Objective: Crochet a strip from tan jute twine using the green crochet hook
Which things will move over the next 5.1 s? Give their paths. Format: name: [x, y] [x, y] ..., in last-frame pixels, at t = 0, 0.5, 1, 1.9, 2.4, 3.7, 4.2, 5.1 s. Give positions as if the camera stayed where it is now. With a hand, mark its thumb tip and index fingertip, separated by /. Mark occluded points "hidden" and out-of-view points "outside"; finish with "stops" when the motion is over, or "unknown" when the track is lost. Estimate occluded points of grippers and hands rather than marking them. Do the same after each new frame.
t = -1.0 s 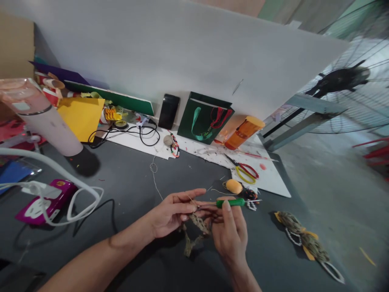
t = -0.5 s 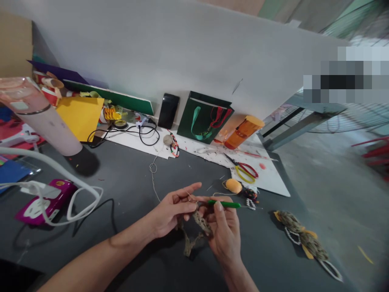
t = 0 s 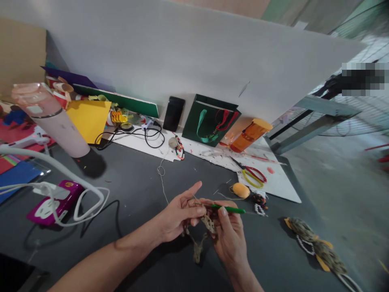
green crochet hook: [230, 209] [221, 228] [237, 218] [228, 214] [236, 212] [246, 224] [224, 239] [236, 216]
crocheted tan jute strip: [204, 226] [198, 231] [203, 230] [203, 232] [206, 229] [208, 229] [206, 241] [202, 238]
left hand: [207, 210]/[204, 183] [207, 206]/[193, 179] [206, 209]/[201, 183] [210, 214]/[201, 180] [210, 213]/[201, 177] [206, 208]/[200, 177] [206, 209]/[200, 182] [208, 215]/[206, 185]
right hand: [220, 206]/[216, 207] [205, 214]/[202, 209] [226, 211]/[219, 209] [212, 208]/[208, 206] [223, 205]/[220, 207] [228, 215]/[220, 214] [213, 221]/[205, 220] [222, 211]/[216, 210]

